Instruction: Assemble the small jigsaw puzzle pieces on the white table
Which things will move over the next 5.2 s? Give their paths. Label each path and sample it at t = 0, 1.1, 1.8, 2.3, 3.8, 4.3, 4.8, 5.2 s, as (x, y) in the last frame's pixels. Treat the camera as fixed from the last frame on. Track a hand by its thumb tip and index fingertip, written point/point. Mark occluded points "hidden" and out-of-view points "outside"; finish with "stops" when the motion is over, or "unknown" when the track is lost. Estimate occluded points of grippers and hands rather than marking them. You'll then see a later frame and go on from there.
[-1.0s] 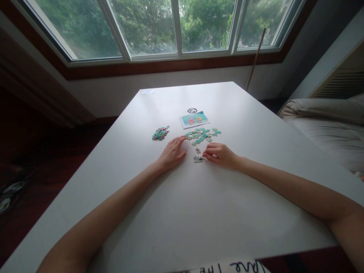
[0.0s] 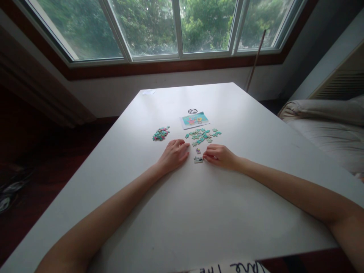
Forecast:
left hand: (188, 152)/(191, 146) (186, 151)/(190, 150) (187, 152)/(191, 151) (186, 151)/(191, 148) (186, 154)/(194, 154) stops
right hand: (204, 157)/(208, 161) (204, 157)/(207, 161) (204, 157)/(207, 161) (204, 157)/(201, 157) (203, 159)/(196, 155) (203, 160)/(196, 155) (203, 159)/(196, 155) (203, 156)/(200, 157)

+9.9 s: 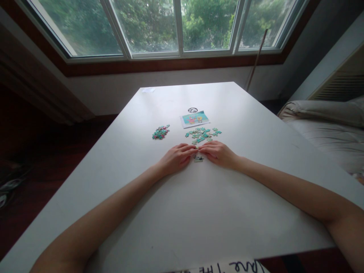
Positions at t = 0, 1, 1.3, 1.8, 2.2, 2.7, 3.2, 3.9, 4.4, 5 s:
right hand: (206, 153)/(200, 153) (205, 154)/(200, 154) (206, 154)/(200, 154) (206, 153)/(199, 153) (205, 149)/(203, 140) (203, 151)/(201, 142) (205, 150)/(201, 143) (209, 146)/(202, 140) (207, 149)/(202, 143) (205, 151)/(201, 146)

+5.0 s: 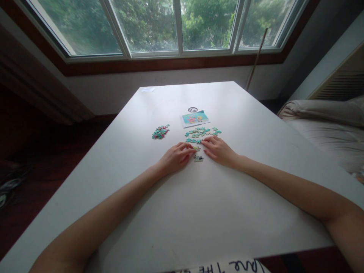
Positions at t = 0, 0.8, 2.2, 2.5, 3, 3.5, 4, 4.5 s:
green and dark patterned jigsaw piece: (201, 142) (198, 144) (205, 147) (204, 148) (203, 149) stops
left hand: (188, 155)/(197, 153) (188, 157)/(197, 153) (189, 161)/(199, 160) (190, 159)/(200, 157) stops
right hand: (205, 150)/(200, 145) (204, 151)/(197, 147) (207, 149)/(203, 148) (207, 151)/(201, 149) (206, 151)/(202, 151) (204, 154)/(204, 155) (210, 152)/(204, 151) (207, 153)/(205, 155)

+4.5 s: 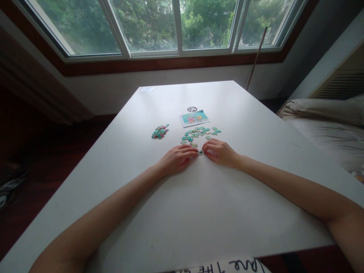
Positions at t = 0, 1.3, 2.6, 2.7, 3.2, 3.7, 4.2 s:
beige patterned jigsaw piece: (194, 145) (194, 148) (194, 152) stops
left hand: (189, 158)/(199, 156) (186, 154)/(194, 147) (191, 154)/(194, 152) (191, 154)/(194, 152) (192, 156)/(194, 155) (192, 155)/(195, 156) (180, 153)/(187, 153)
right hand: (207, 153)/(205, 155) (207, 151)/(205, 153) (205, 157)/(198, 157) (205, 158)/(198, 157) (205, 159)/(197, 157) (205, 160)/(197, 157) (211, 144)/(206, 145)

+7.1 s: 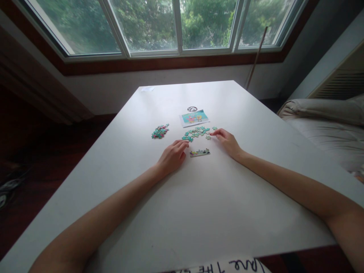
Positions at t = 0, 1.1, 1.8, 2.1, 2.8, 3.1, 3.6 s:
light green jigsaw piece: hidden (202, 134) (203, 135) (203, 139) (203, 142) stops
left hand: (182, 152)/(190, 149) (189, 153)/(192, 142) (191, 154)/(196, 145) (191, 153)/(196, 145) (188, 153)/(195, 152) stops
right hand: (217, 136)/(213, 135) (213, 140)/(208, 139) (205, 146)/(202, 136) (208, 143)/(202, 144) (208, 143)/(204, 143) (211, 140)/(206, 141) (206, 151)/(199, 147)

